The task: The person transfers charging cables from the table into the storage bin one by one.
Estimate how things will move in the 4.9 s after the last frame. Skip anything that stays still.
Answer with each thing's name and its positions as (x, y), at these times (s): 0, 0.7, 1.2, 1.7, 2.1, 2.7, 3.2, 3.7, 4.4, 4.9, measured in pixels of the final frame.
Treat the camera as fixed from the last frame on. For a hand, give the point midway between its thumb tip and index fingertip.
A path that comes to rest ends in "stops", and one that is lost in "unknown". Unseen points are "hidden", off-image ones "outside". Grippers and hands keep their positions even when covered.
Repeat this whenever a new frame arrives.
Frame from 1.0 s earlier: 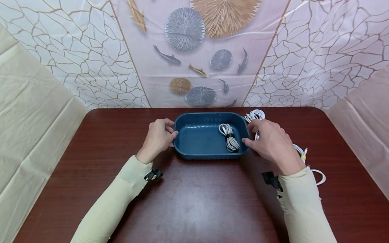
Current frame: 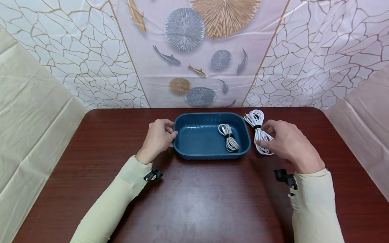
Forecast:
right hand: (262, 136) (269, 136) (276, 140) (277, 143) (282, 145) (288, 150) (295, 154) (304, 160) (310, 168) (313, 169)

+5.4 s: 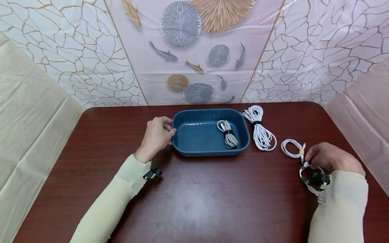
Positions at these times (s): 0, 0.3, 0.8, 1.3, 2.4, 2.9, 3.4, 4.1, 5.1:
short white USB cable with green ties: (310, 176) (310, 176) (308, 175) (305, 173) (302, 173) (301, 172) (301, 170) (296, 165) (293, 161)
right hand: (313, 166) (314, 166) (316, 166) (317, 170) (312, 169) (313, 168) (312, 166) (307, 161) (305, 158)

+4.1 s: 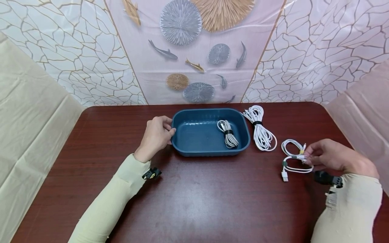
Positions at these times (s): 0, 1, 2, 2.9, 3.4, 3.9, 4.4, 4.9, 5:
short white USB cable with green ties: (297, 165) (293, 161) (289, 157) (285, 151) (281, 149) (277, 147) (276, 145) (274, 143) (274, 142)
right hand: (307, 162) (306, 158) (300, 153) (295, 147) (290, 145) (289, 143) (289, 140) (285, 138) (285, 137)

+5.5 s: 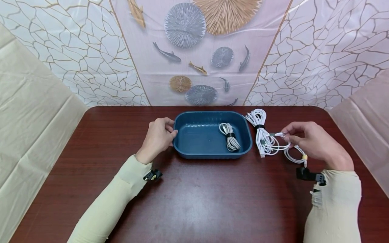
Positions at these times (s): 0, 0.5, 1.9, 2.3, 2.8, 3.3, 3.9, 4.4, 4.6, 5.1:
short white USB cable with green ties: (274, 143) (273, 141) (268, 137) (267, 136) (266, 136) (263, 134) (259, 134) (258, 131) (256, 131) (252, 130)
right hand: (285, 138) (286, 136) (279, 131) (279, 131) (278, 130) (275, 129) (271, 128) (270, 126) (269, 125) (265, 124)

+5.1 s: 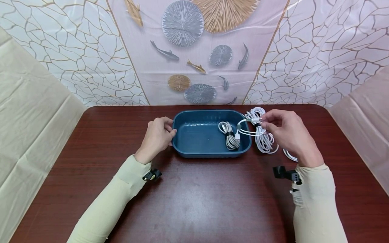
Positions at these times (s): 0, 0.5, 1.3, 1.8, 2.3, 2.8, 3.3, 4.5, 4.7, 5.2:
short white USB cable with green ties: (251, 128) (247, 127) (242, 127) (239, 127) (235, 128) (232, 128) (229, 128) (222, 132) (221, 132) (219, 134)
right hand: (264, 123) (260, 122) (255, 121) (252, 122) (248, 122) (245, 122) (241, 123) (234, 126) (233, 127) (231, 129)

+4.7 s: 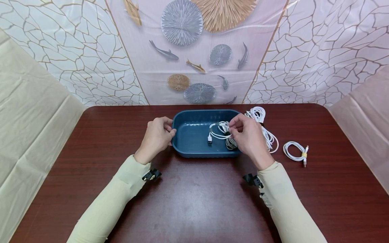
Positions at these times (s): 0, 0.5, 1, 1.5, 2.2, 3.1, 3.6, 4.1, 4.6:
short white USB cable with green ties: (221, 132) (219, 134) (215, 133) (212, 135) (212, 137) (210, 143) stops
right hand: (233, 127) (231, 129) (227, 128) (226, 129) (226, 132) (224, 137) stops

